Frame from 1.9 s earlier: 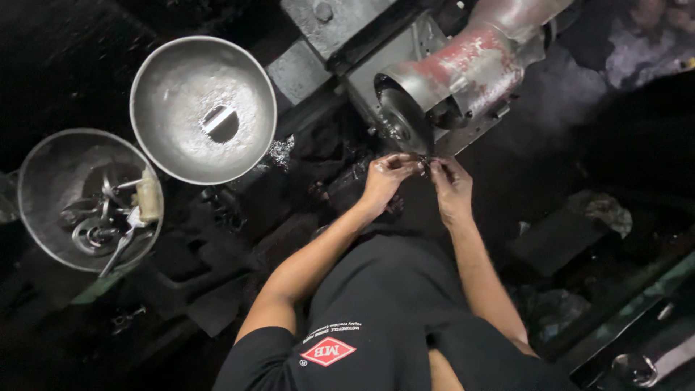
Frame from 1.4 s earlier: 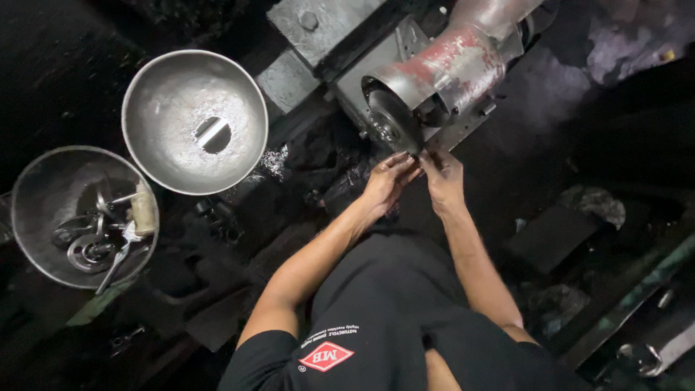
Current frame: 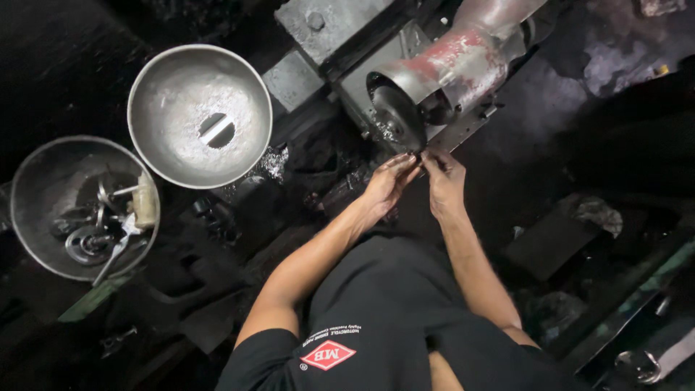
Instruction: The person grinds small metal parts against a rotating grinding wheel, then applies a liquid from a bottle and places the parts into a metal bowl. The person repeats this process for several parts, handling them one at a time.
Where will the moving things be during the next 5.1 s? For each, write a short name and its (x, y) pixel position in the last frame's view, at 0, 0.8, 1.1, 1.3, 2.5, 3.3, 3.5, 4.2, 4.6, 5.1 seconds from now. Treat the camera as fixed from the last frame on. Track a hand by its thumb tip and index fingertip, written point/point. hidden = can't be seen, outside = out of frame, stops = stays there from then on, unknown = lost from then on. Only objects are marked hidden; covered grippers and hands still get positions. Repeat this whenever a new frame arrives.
small metal gear: (419, 159) (425, 161) (422, 159) (421, 158) (423, 160) (426, 163) (426, 165) (425, 187) (426, 179) (426, 170)
left hand: (407, 161)/(411, 155) (413, 166)/(415, 156) (412, 161)/(417, 156) (410, 162)/(415, 156) (413, 162)/(416, 157) (415, 167)/(419, 161) (413, 166)/(419, 161) (416, 183)/(422, 181) (413, 184)/(417, 176) (415, 175)/(418, 169)
right hand: (425, 157)/(423, 152) (432, 168)/(430, 161) (428, 158)/(427, 153) (427, 159)/(426, 156) (430, 158)/(428, 152) (433, 164)/(432, 159) (432, 164)/(430, 162) (437, 193)/(432, 185) (432, 183)/(434, 176) (433, 170)/(429, 163)

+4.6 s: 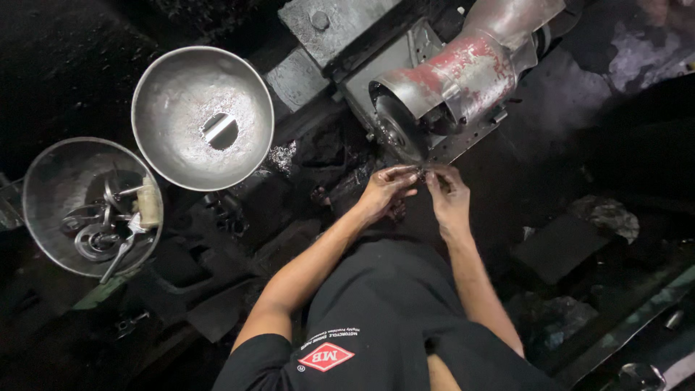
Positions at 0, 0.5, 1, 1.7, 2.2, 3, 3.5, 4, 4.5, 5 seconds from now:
left hand: (410, 178)/(414, 169) (411, 169)/(415, 162) (410, 165)/(414, 159) (409, 172)/(413, 162) (411, 168)/(414, 164) (407, 168)/(412, 160) (411, 166)/(416, 161) (411, 170)/(415, 163) (408, 164)/(413, 159) (404, 165)/(409, 161)
right hand: (427, 176)/(430, 169) (428, 163)/(425, 156) (427, 160)/(424, 155) (427, 169)/(426, 165) (426, 164)/(424, 161) (426, 163)/(424, 158) (425, 161)/(423, 155) (431, 169)/(428, 166) (425, 161)/(423, 159) (423, 168)/(420, 163)

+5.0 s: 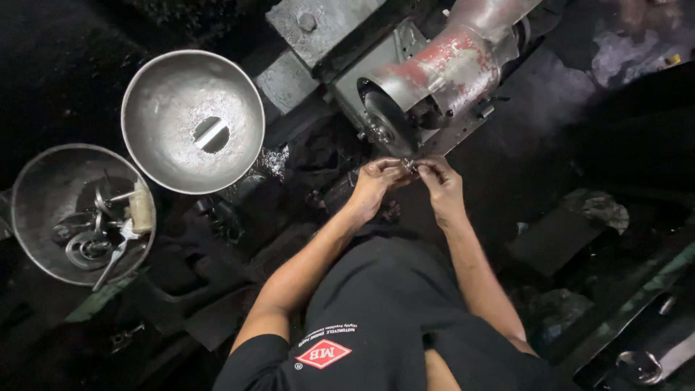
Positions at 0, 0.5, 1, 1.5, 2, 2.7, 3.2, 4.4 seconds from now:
small metal gear: (410, 165) (421, 156) (419, 160) (415, 154) (415, 154) (418, 156) (417, 157) (412, 157)
left hand: (402, 167)/(406, 164) (411, 159)/(414, 153) (405, 162)/(409, 155) stops
right hand: (420, 171)/(417, 166) (427, 152)/(424, 146) (428, 161)/(424, 156) (421, 148)/(417, 145) (420, 156)/(416, 154) (422, 155)/(419, 150) (423, 156)/(420, 154) (417, 153)/(413, 147)

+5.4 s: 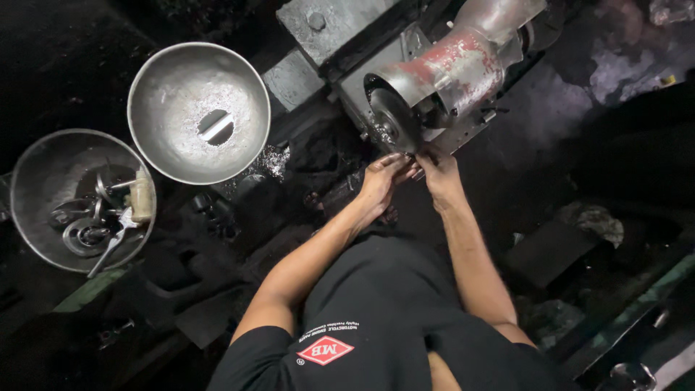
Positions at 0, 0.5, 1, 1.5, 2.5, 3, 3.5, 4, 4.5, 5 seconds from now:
small metal gear: (414, 156) (411, 163) (413, 155) (409, 160) (404, 172) (399, 160) stops
left hand: (403, 159)/(408, 156) (403, 166)/(405, 160) (403, 159)/(408, 156) (400, 165)/(406, 161) (396, 177)/(403, 177) (392, 160)/(400, 163) stops
right hand: (418, 156)/(413, 157) (423, 166)/(420, 162) (417, 153)/(413, 147) (416, 162)/(413, 158) (410, 177)/(416, 160) (408, 166)/(410, 158) stops

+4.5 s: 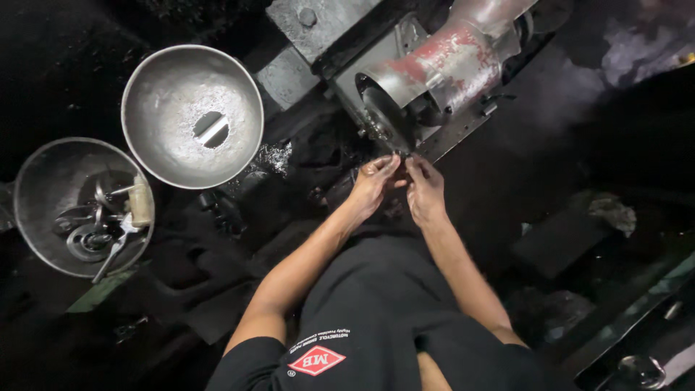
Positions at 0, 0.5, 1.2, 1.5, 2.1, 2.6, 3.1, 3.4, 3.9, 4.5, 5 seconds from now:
small metal gear: (403, 157) (399, 157) (404, 170) (398, 163) (397, 160) (392, 159) (392, 161) (399, 163) (392, 156) (386, 157) (430, 195)
left hand: (395, 158)/(403, 159) (393, 157)/(399, 159) (393, 175)/(401, 179) (388, 171)/(397, 172) (391, 164)/(400, 166) (387, 158)/(395, 160) (385, 162)/(396, 163) (393, 163)/(403, 165) (387, 153)/(397, 157) (380, 158)/(391, 161) (418, 190)/(430, 193)
right hand: (411, 162)/(407, 156) (409, 164)/(407, 154) (406, 181)/(418, 158) (399, 176)/(402, 164) (402, 171)/(403, 159) (398, 162)/(395, 157) (397, 164)/(398, 161) (406, 168)/(405, 159) (400, 160)/(398, 156) (395, 162)/(395, 157) (425, 208)/(441, 189)

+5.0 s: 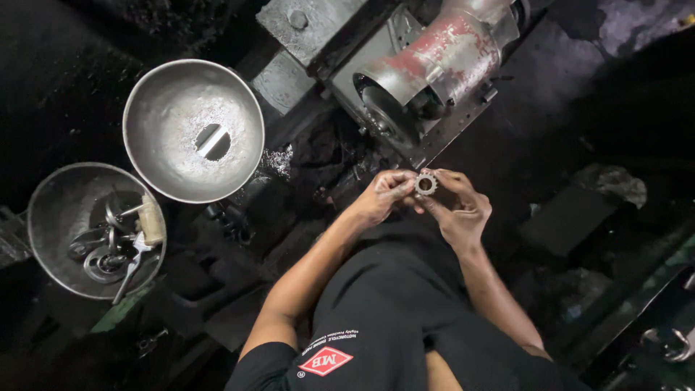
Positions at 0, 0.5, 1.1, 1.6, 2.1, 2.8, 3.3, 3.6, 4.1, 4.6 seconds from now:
small metal gear: (426, 185) (383, 185) hidden hidden hidden hidden hidden hidden hidden hidden
steel ball bearing: hidden hidden (40, 310) (40, 310) hidden hidden outside (36, 254) outside (297, 200)
left hand: (413, 182)/(425, 182) (384, 192)/(391, 186) (191, 248)/(182, 240) (165, 280)/(160, 286) (119, 234)/(116, 238) (129, 237)/(111, 239) outside (30, 267)/(33, 258) outside (271, 208)/(276, 198)
right hand: (422, 199)/(436, 178) (403, 211)/(404, 182) (317, 220)/(304, 209) (293, 243)/(282, 231) (315, 238)/(308, 228) (328, 244)/(324, 227) (331, 236)/(329, 225) (339, 231)/(337, 215) (330, 231)/(328, 215) (337, 238)/(331, 215)

